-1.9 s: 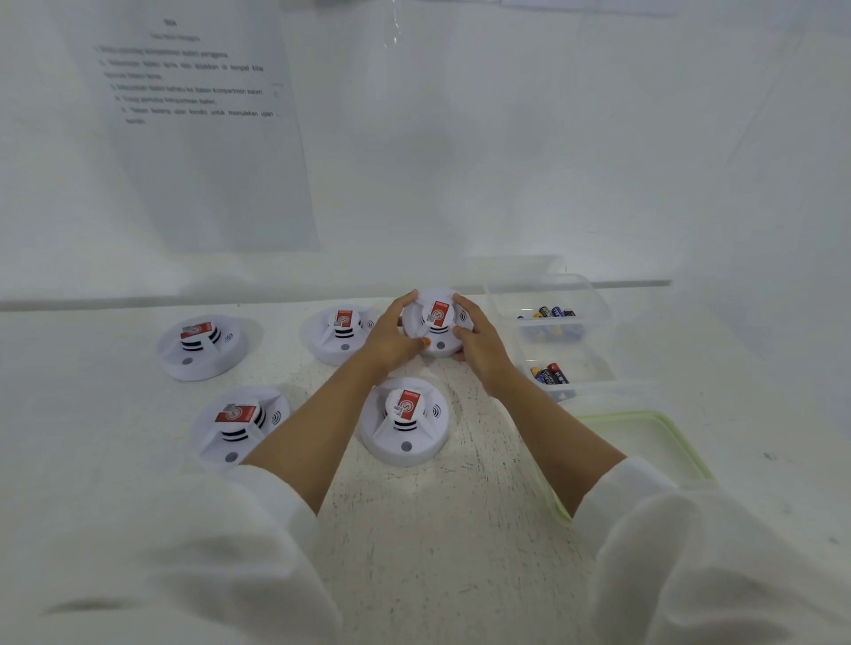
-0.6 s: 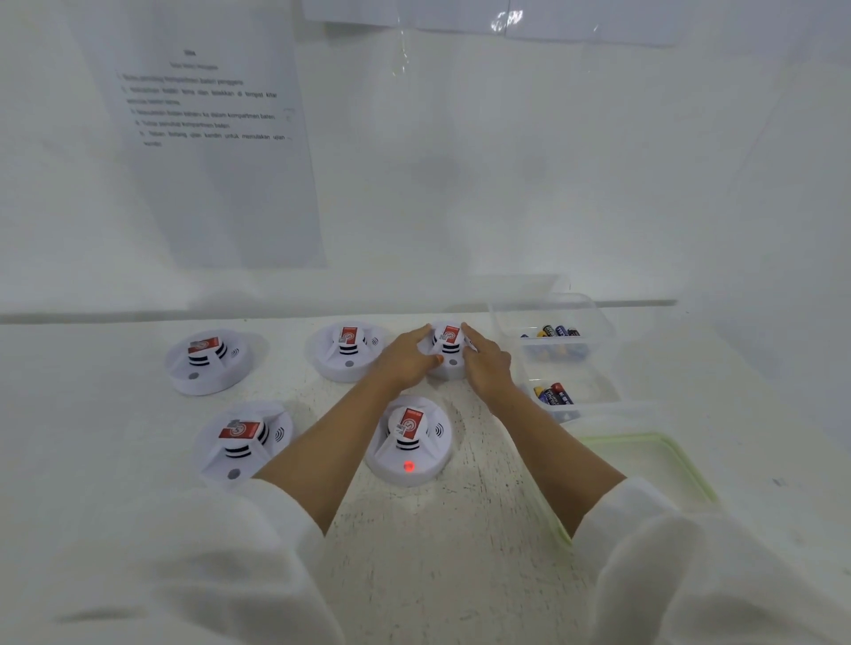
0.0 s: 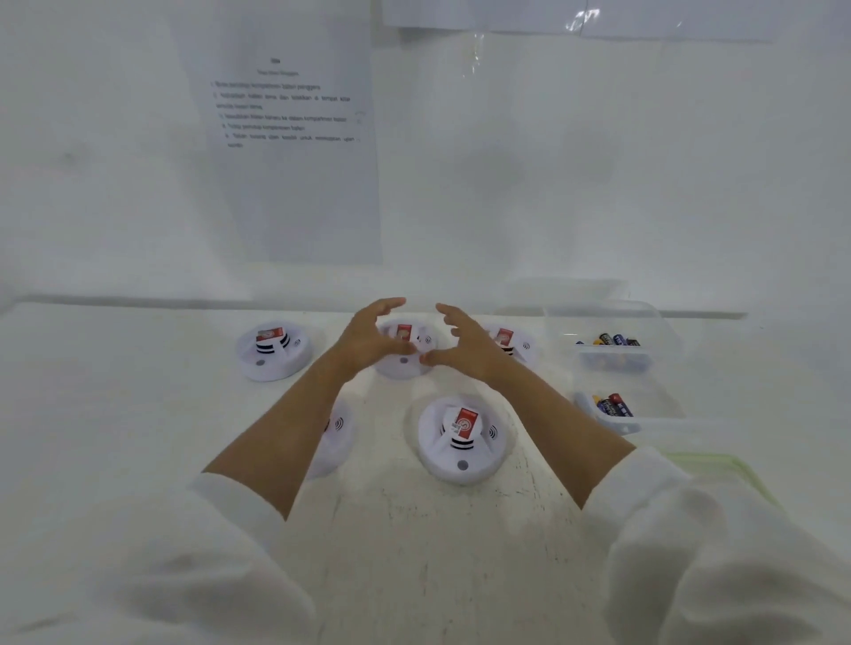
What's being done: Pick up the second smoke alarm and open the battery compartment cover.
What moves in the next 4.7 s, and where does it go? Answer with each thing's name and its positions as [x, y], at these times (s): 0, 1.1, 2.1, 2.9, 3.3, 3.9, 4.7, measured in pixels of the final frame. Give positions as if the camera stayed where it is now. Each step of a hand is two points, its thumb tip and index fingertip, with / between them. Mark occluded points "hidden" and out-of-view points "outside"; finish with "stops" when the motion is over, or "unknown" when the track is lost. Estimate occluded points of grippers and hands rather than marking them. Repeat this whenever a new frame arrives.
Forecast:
white round smoke alarm: [404, 346] [465, 309] [697, 322] [684, 332] [675, 332] [650, 329] [656, 323]
white battery cover plate: hidden hidden hidden [651, 329] [646, 327] [627, 325] [629, 320]
left hand: [413, 350]/[406, 301] [455, 354]/[436, 283] [688, 375]/[640, 276] [645, 382]/[623, 293] [641, 382]/[619, 293] [629, 380]/[603, 291] [637, 376]/[608, 287]
right hand: [420, 360]/[437, 308] [462, 353]/[479, 287] [691, 295]/[659, 296] [666, 336]/[667, 289] [647, 356]/[631, 293] [632, 361]/[609, 296] [632, 353]/[613, 292]

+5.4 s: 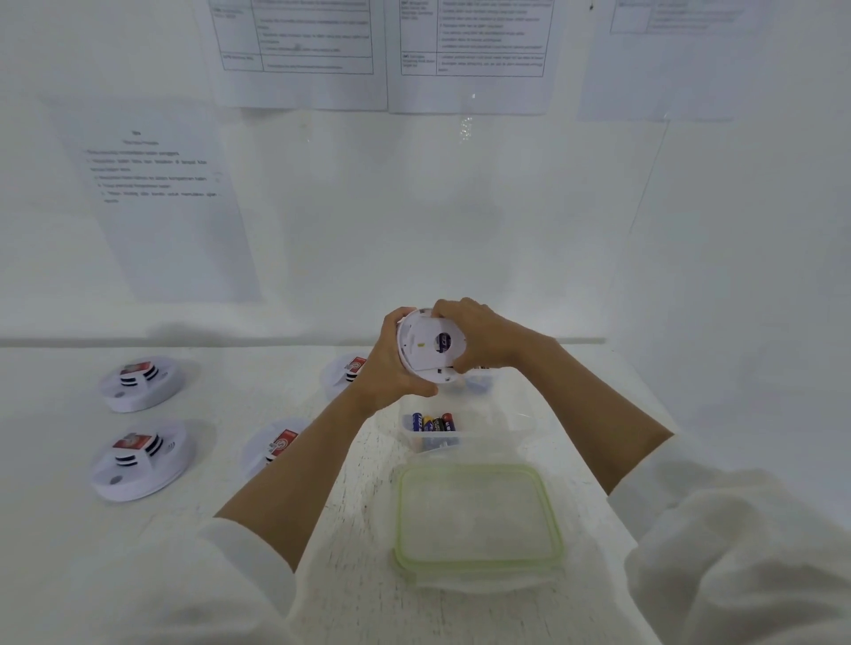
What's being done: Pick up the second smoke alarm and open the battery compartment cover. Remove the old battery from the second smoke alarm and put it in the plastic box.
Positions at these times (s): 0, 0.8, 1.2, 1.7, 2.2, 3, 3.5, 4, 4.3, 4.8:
white round smoke alarm: [432, 346] [420, 387] [419, 413] [425, 388] [425, 369] [431, 362] [437, 362] [428, 358] [407, 349] [419, 357]
white battery cover plate: [439, 343] [483, 492] [478, 518] stops
blue and yellow battery: hidden [445, 390] [448, 411] [454, 389] [452, 370] [455, 365] [458, 362] [459, 362] [473, 372] hidden
blue and yellow battery: hidden [433, 393] [436, 419] [441, 393] [437, 372] [445, 365] [451, 364] [445, 363] [427, 349] [441, 358]
left hand: [439, 393]/[422, 318] [428, 449]/[408, 355] [433, 481]/[404, 376] [433, 451]/[412, 356] [429, 424]/[417, 340] [439, 414]/[421, 336] [444, 412]/[429, 335] [438, 410]/[417, 332] [419, 399]/[394, 322] [433, 409]/[409, 327]
right hand: [449, 365]/[437, 327] [492, 470]/[467, 459] [478, 411]/[468, 396] [441, 406]/[432, 370] [440, 382]/[433, 349] [437, 387]/[435, 345] [458, 371]/[450, 342] [437, 385]/[440, 347] [455, 395]/[470, 371] [463, 330]/[460, 330]

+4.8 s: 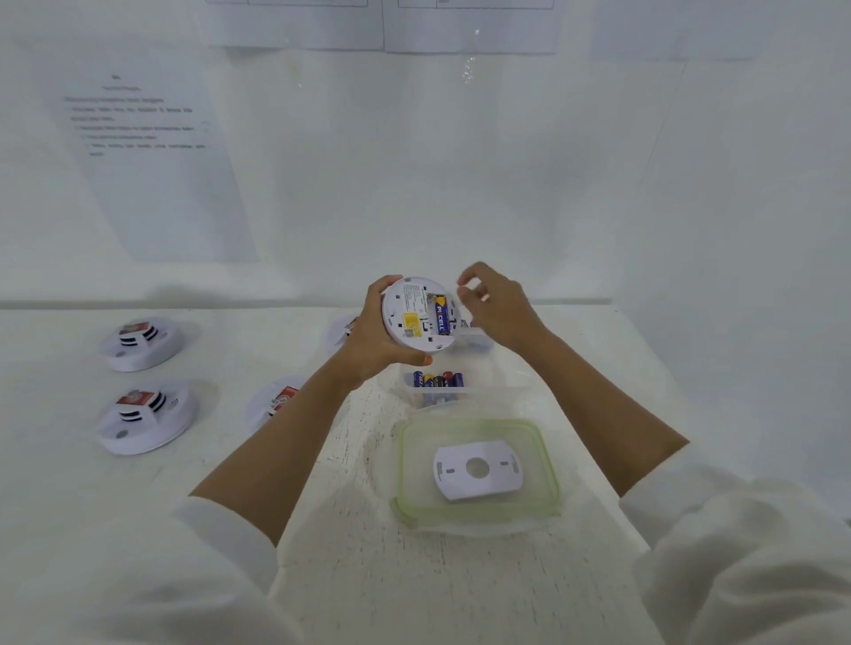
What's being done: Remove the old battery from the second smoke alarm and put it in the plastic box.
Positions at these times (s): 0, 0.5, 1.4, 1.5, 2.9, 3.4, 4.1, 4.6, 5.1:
white round smoke alarm: [419, 314] [424, 312] [404, 299] [405, 297] [404, 293] [413, 297] [406, 287] [402, 290] [410, 288]
blue and yellow battery: [441, 314] [444, 318] [417, 380] stops
blue and yellow battery: hidden hidden hidden hidden hidden hidden hidden [448, 258] [433, 286]
left hand: [434, 365]/[409, 284] [436, 360]/[412, 281] [418, 347]/[392, 272] [415, 344]/[392, 270] [419, 344]/[391, 268] [427, 349]/[402, 272] [416, 332]/[394, 267] [413, 335]/[388, 265] [419, 339]/[396, 260]
right hand: [464, 287]/[461, 287] [437, 294]/[449, 292] [483, 349]/[483, 352] [481, 312]/[481, 315] [418, 300]/[417, 287] [422, 304]/[421, 283] [450, 328]/[457, 317] [444, 247]/[456, 238] [428, 273]/[428, 267]

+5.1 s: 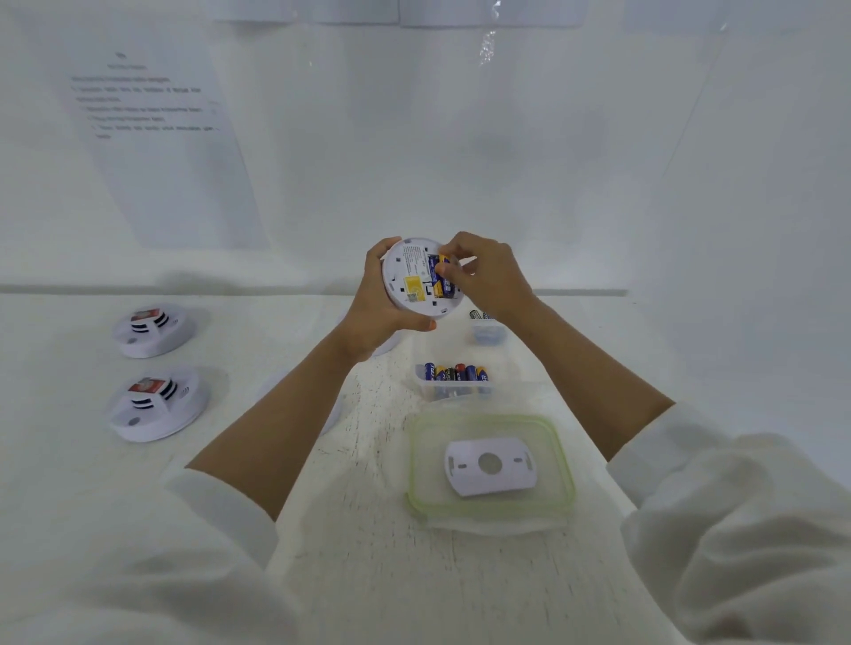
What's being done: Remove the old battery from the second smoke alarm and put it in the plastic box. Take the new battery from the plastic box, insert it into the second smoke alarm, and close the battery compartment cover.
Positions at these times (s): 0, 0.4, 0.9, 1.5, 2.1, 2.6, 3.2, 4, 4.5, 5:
white round smoke alarm: [423, 278] [429, 289] [422, 361] [402, 424] [440, 367] [456, 339] [457, 330] [449, 319] [427, 312] [371, 291]
white battery cover plate: [491, 465] [491, 465] [491, 465] [481, 460] [467, 358] [462, 336] [461, 329] [455, 317] [435, 312] hidden
blue and yellow battery: [435, 275] [443, 286] [436, 360] [417, 426] hidden hidden hidden hidden hidden hidden
blue and yellow battery: [447, 277] [454, 288] [448, 361] [431, 428] hidden hidden hidden hidden hidden hidden
left hand: [432, 332]/[409, 249] [444, 346]/[418, 259] [432, 426]/[410, 326] [410, 502]/[390, 385] [451, 439]/[432, 329] [467, 406]/[447, 299] [466, 391]/[447, 295] [464, 376]/[436, 286] [458, 370]/[421, 278] [385, 327]/[353, 230]
right hand: [442, 263]/[441, 257] [453, 270]/[444, 278] [458, 363]/[452, 327] [491, 486]/[469, 427] [463, 397]/[450, 324] [465, 368]/[436, 305] [461, 357]/[437, 299] [441, 335]/[434, 283] [408, 329]/[407, 273] [359, 299]/[382, 251]

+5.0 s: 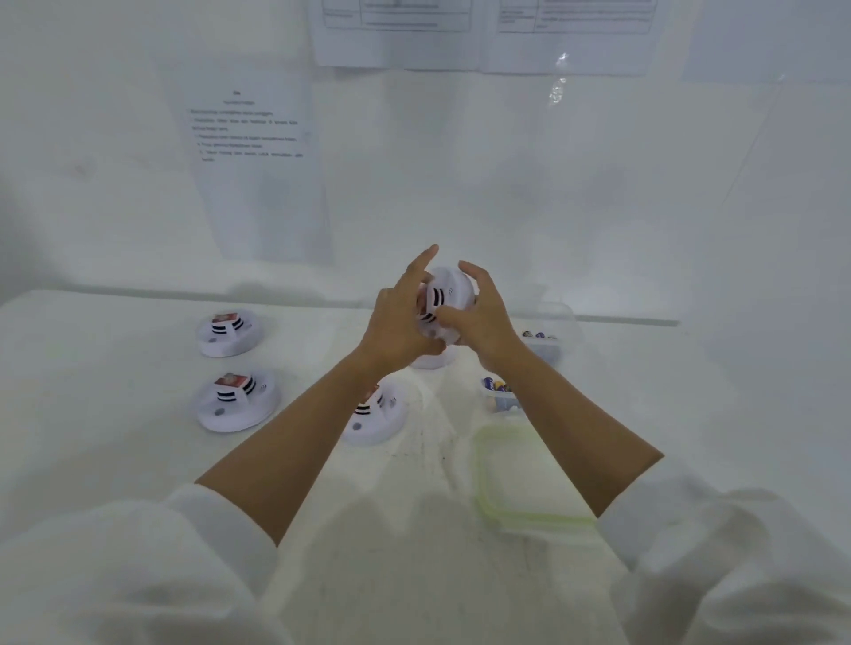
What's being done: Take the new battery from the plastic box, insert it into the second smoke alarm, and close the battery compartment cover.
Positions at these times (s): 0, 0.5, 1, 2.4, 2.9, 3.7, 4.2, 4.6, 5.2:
white round smoke alarm: [444, 303] [352, 311] [314, 314] [319, 320] stops
left hand: [455, 337]/[432, 246] [344, 327]/[348, 286] [310, 334]/[314, 291] [313, 341]/[321, 302] stops
right hand: [433, 310]/[454, 267] [353, 325]/[380, 283] [312, 337]/[344, 292] [326, 342]/[343, 303] [325, 335]/[332, 307] stops

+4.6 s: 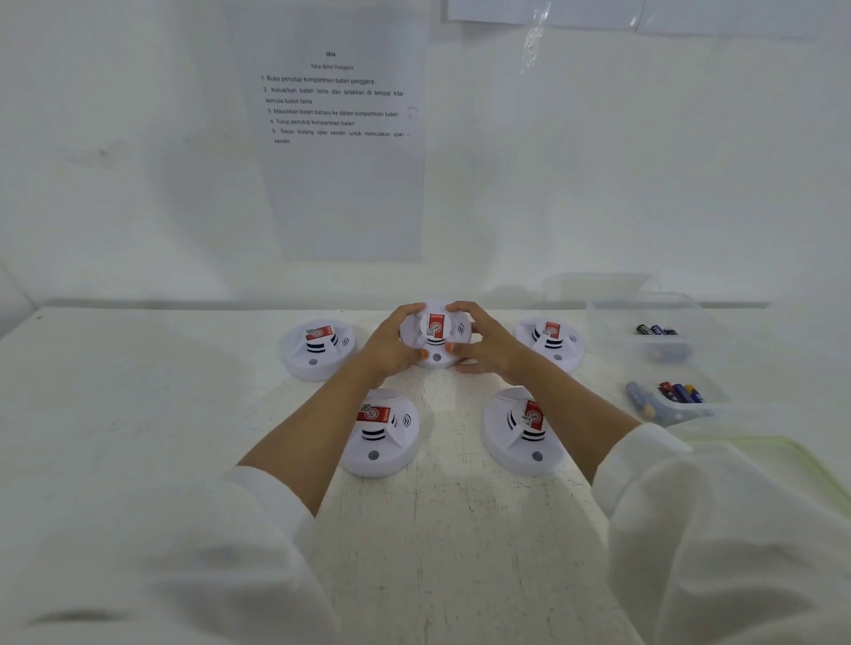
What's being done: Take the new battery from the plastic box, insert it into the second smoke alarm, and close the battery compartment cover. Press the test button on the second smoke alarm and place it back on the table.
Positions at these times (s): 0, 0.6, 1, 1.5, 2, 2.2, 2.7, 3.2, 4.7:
white round smoke alarm: [378, 431] [378, 431] [378, 431] [378, 431] [378, 431] [378, 431] [378, 431] [378, 431] [609, 326]
left hand: [427, 356]/[426, 309] [427, 356]/[426, 310] [427, 355]/[426, 309] [427, 357]/[426, 309] [427, 356]/[424, 309] [427, 355]/[424, 309] [428, 346]/[418, 317] [392, 372]/[389, 347] [626, 384]/[603, 307]
right hand: [444, 346]/[443, 313] [444, 346]/[443, 313] [443, 346]/[443, 313] [444, 346]/[443, 313] [444, 346]/[443, 313] [446, 345]/[445, 312] [443, 342]/[451, 311] [406, 386]/[417, 340] [622, 377]/[627, 300]

